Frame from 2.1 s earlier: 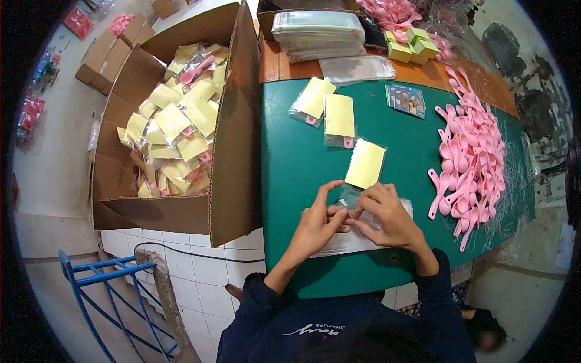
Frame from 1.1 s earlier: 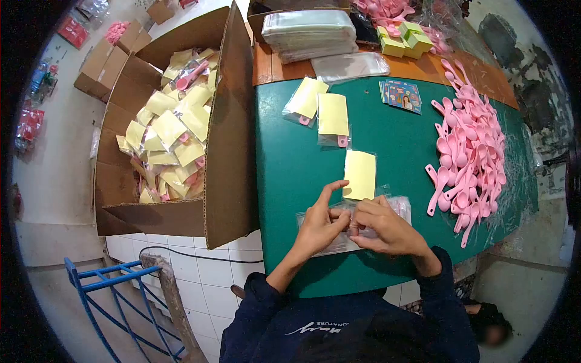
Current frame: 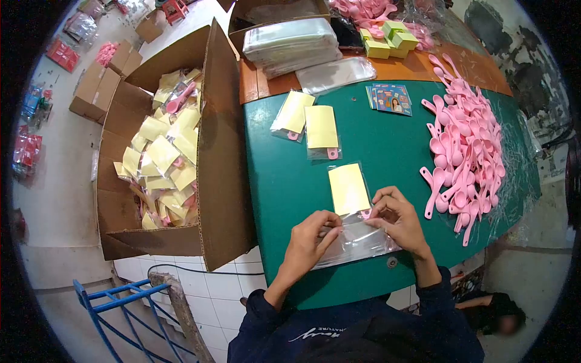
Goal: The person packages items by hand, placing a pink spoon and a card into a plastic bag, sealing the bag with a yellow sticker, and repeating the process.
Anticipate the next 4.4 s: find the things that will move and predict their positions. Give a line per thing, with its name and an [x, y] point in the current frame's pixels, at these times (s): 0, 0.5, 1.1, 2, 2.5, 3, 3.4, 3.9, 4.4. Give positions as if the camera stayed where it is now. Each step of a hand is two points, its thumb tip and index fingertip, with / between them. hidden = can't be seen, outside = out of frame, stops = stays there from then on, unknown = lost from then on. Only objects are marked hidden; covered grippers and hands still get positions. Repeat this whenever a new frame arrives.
clear packet with yellow card and pink spoon: [350, 192] [349, 191] [330, 156] [323, 147] stops
pink plastic spoon: [429, 179] [429, 179] [429, 179] [405, 182] [404, 184] [400, 189] [374, 212] [343, 225] [346, 225]
clear plastic bag: hidden hidden [351, 236] [355, 234] [353, 232] [352, 230] [354, 229] [345, 222] [352, 221]
left hand: [340, 229]/[336, 223] [342, 222]/[336, 218] [325, 181]/[318, 161] [361, 211]/[356, 205] [364, 213]/[358, 207] [360, 209]/[358, 197] [364, 209]/[368, 195] [346, 197]/[363, 202] [342, 195]/[361, 199]
right hand: [368, 223]/[373, 217] [370, 207]/[373, 205] [424, 206]/[417, 191] [425, 178]/[427, 161] [429, 174]/[431, 160] [427, 176]/[426, 162] [390, 196]/[397, 175] [406, 215]/[370, 199] [402, 101]/[406, 88]

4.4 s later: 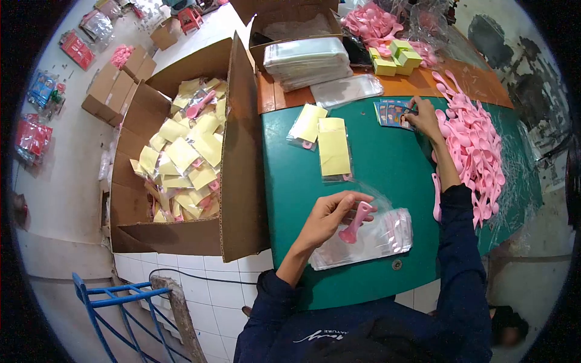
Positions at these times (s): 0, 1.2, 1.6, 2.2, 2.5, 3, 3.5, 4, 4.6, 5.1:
pink plastic spoon: [356, 223] [366, 227] [368, 241] [372, 231] [370, 230] [378, 220] hidden hidden hidden hidden
clear plastic bag: [361, 218] [373, 221] [374, 232] [385, 224] [383, 223] [390, 217] [355, 219] [354, 221] [351, 226] [356, 237]
picture card with yellow back: [400, 114] [401, 210] [386, 228] [380, 220] [378, 219] [380, 210] [352, 211] [352, 212] [350, 215] [354, 228]
left hand: [353, 194]/[369, 200] [379, 203]/[384, 204] [380, 220]/[378, 176] [357, 228]/[353, 188] [359, 227]/[355, 192] [348, 219]/[333, 187] [347, 258]/[339, 227] [348, 262]/[340, 233] [344, 262]/[353, 254] [341, 273]/[345, 258]
right hand: [406, 116]/[411, 103] [410, 201]/[404, 190] [388, 224]/[392, 215] [398, 217]/[400, 213] [395, 219]/[399, 215] [397, 218]/[399, 209] [366, 268]/[364, 255] [361, 274]/[361, 265] [494, 150]/[498, 137] [376, 268]/[378, 259]

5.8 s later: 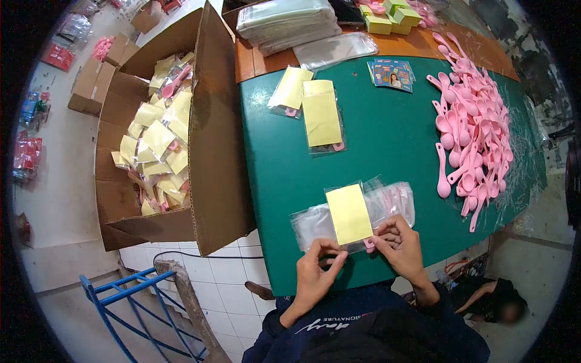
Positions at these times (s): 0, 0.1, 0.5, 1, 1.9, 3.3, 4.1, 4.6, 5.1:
clear plastic bag: [350, 217] [348, 217] [341, 194] [289, 104] stops
picture card with yellow back: [349, 214] [347, 215] [341, 191] [289, 101] stops
pink plastic spoon: [443, 171] [443, 171] [443, 171] [444, 175] [407, 181] [335, 211] [354, 232] [355, 224] [366, 221]
clear plastic bag: hidden hidden [370, 218] [357, 217] [359, 217] [347, 192] [364, 220] [365, 211] [371, 195]
picture card with yellow back: [393, 75] [393, 75] [393, 75] [393, 75] [393, 75] [395, 80] [376, 213] [365, 201] [360, 181]
left hand: [344, 254]/[337, 246] [342, 251]/[334, 243] [334, 239]/[337, 214] [370, 198]/[365, 186] [363, 195]/[362, 179] [332, 171]/[352, 170] [359, 205]/[365, 184] [332, 225]/[331, 188] [343, 231]/[328, 195]
right hand: [375, 236]/[378, 233] [376, 235]/[376, 226] [421, 194]/[422, 181] [448, 157]/[451, 139] [429, 177]/[435, 162] [410, 74]/[414, 66] [383, 207]/[389, 184] [386, 203]/[388, 191] [387, 217]/[387, 201]

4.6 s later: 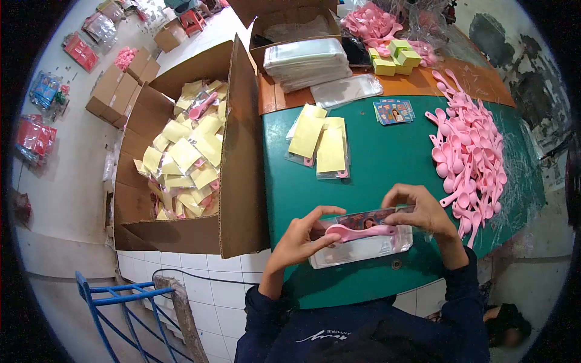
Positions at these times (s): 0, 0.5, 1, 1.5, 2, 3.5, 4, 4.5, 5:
pink plastic spoon: [360, 233] [368, 234] [376, 235] [369, 243] [368, 242] hidden hidden hidden hidden
clear plastic bag: [368, 227] [373, 215] [363, 222] [359, 228] [358, 226] [356, 240] [356, 241] [322, 124] [322, 124]
picture card with yellow back: [368, 221] [364, 204] [359, 213] [358, 217] [357, 215] [356, 236] [355, 238] [321, 122] [321, 122]
pink plastic spoon: [454, 195] [454, 195] [454, 195] [454, 195] [454, 195] [454, 195] [454, 195] [453, 194] [416, 185]
clear plastic bag: hidden hidden hidden hidden hidden hidden [382, 227] [363, 236] [364, 236]
left hand: [339, 238]/[339, 207] [348, 246]/[336, 215] [352, 267]/[345, 239] [350, 260]/[337, 236] [345, 260]/[352, 259] [351, 271]/[344, 264] [350, 272]/[344, 246] [365, 233]/[362, 217] [365, 216]/[358, 209]
right hand: [385, 218]/[387, 209] [387, 232]/[386, 218] [368, 277]/[368, 265] [374, 295]/[372, 285] [405, 248]/[415, 220] [377, 257]/[382, 251] [392, 252]/[388, 236] [446, 204]/[444, 194] [433, 193]/[429, 190]

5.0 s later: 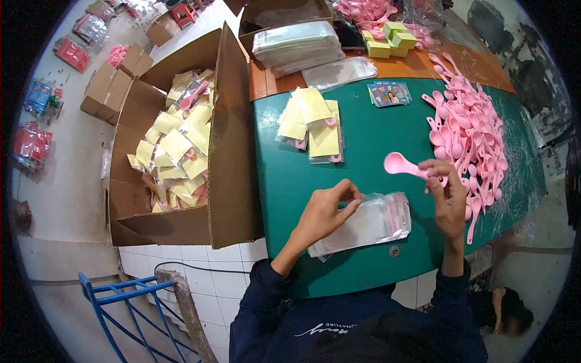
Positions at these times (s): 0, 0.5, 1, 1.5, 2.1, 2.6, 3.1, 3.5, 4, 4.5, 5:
pink plastic spoon: [413, 169] [388, 191] [367, 205] [336, 218] [337, 213] [344, 212] [350, 227] [366, 225] [365, 221] hidden hidden
clear plastic bag: [360, 222] [357, 223] [358, 218] [345, 207] [344, 206] [348, 210] [359, 220] [372, 216] [374, 214] [342, 220] [341, 212]
picture card with yellow back: [390, 94] [390, 94] [390, 94] [390, 92] [386, 176] [389, 184] [377, 212] [374, 210] [367, 209] [338, 211] [337, 203]
left hand: [360, 202]/[353, 195] [354, 196]/[352, 185] [361, 198]/[369, 208] [340, 184]/[356, 189] [345, 182]/[353, 190] [354, 189]/[359, 194] [370, 203]/[376, 200] [359, 221]/[358, 188] [345, 227]/[336, 183] [338, 252]/[318, 221] [336, 261]/[320, 232]
right hand: [431, 177]/[427, 173] [414, 189]/[411, 181] [389, 189]/[392, 175] [394, 84]/[404, 86] [399, 165]/[397, 156] [402, 178]/[402, 164] [383, 213]/[390, 195] [385, 207]/[390, 197] [390, 212]/[397, 208] [367, 259]/[354, 232] [354, 267]/[349, 255]

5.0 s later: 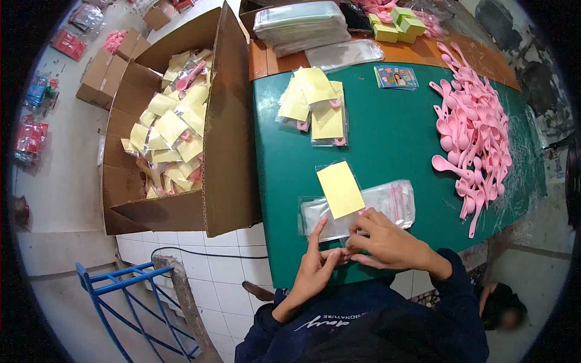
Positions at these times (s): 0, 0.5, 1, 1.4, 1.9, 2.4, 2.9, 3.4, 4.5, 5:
clear plastic bag: [344, 199] [347, 199] [345, 197] [348, 202] [349, 202] [348, 203] [354, 198] [327, 143] stops
picture card with yellow back: [340, 189] [345, 190] [342, 187] [345, 192] [348, 199] [348, 200] [353, 194] [326, 140] stops
pink plastic spoon: [452, 168] [452, 168] [452, 168] [452, 168] [452, 168] [452, 168] [452, 168] [449, 163] [402, 171] [385, 174]
clear plastic bag: hidden hidden hidden hidden hidden hidden [380, 206] [364, 207] stops
left hand: [338, 250]/[321, 219] [344, 239]/[327, 210] [340, 239]/[345, 229] [337, 246]/[344, 237] [345, 242]/[340, 236] [340, 232]/[333, 229] [343, 226]/[337, 199] [368, 205]/[369, 188] [358, 185]/[357, 169] [361, 183]/[370, 188]
right hand: [356, 257]/[353, 245] [358, 265]/[352, 253] [472, 150]/[478, 133] [372, 233]/[373, 220] [375, 232]/[377, 226] [371, 220]/[378, 219] [401, 204]/[397, 190] [452, 168]/[452, 160] [427, 164]/[432, 151] [401, 164]/[410, 146]

